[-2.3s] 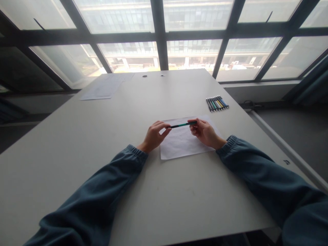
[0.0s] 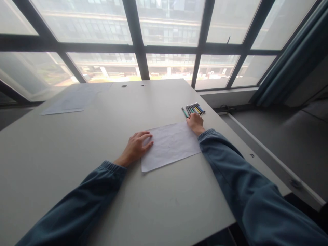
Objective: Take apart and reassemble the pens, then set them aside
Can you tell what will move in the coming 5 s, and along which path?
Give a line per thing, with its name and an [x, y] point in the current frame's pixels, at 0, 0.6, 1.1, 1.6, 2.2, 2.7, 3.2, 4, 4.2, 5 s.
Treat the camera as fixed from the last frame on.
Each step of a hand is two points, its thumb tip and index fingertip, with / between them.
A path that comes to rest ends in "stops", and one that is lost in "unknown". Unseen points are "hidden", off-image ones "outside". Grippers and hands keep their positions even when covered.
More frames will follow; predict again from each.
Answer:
bunch of colored pens: [195, 109] [195, 109] [195, 109] [195, 109] [195, 109] [195, 110] [194, 109] [192, 108] [192, 108] [83, 151]
left hand: [153, 142]/[154, 136] [153, 142]/[153, 136] [155, 145]/[156, 136] [154, 146]/[156, 138] [155, 146]/[156, 138] [155, 146]/[157, 139] [155, 147]/[157, 139] [155, 148]/[156, 140] [149, 150]/[152, 141] [99, 149]/[97, 146]
right hand: [190, 119]/[190, 119] [190, 118]/[190, 119] [174, 131]/[174, 131] [174, 134]/[174, 133] [192, 112]/[195, 108] [186, 109]/[202, 103] unknown

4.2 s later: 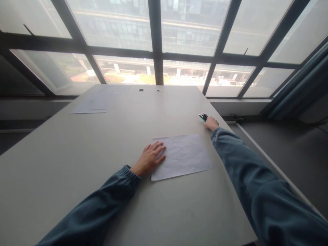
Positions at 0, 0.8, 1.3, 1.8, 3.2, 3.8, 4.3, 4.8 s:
bunch of colored pens: [204, 119] [118, 155] [116, 159] [106, 149] [119, 154] stops
left hand: [164, 156]/[166, 148] [129, 154]/[126, 151] [128, 161]/[126, 156] [113, 148]/[113, 148] [127, 148]/[115, 141] [156, 167]/[157, 152] [156, 171]/[159, 155] unknown
right hand: [203, 126]/[207, 121] [111, 168]/[108, 159] [116, 171]/[108, 166] [119, 171]/[119, 153] [185, 149]/[182, 143] [192, 144]/[191, 137] [190, 146]/[190, 138] [191, 150]/[190, 141]

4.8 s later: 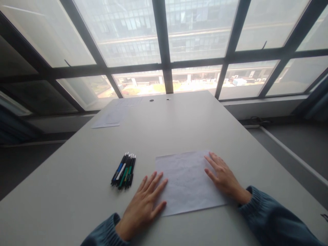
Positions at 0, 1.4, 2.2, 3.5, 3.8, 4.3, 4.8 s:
right hand: [206, 170]/[204, 157] [205, 159]/[201, 154] [205, 155]/[202, 150] [202, 164]/[199, 159] [203, 163]/[200, 158] [206, 160]/[205, 157] [206, 159]/[206, 156]

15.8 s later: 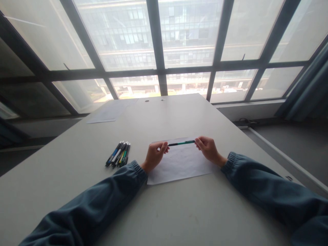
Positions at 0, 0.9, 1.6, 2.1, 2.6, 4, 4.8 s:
left hand: [168, 142]/[168, 151] [167, 143]/[168, 152] [168, 143]/[168, 153] [169, 144]/[168, 151] [170, 146]/[170, 142] [167, 146]/[164, 155] [171, 147]/[170, 144]
right hand: [196, 139]/[196, 146] [196, 139]/[197, 147] [196, 139]/[197, 148] [192, 144]/[190, 143] [192, 143]/[191, 144] [190, 148]/[193, 153] [192, 144]/[194, 149]

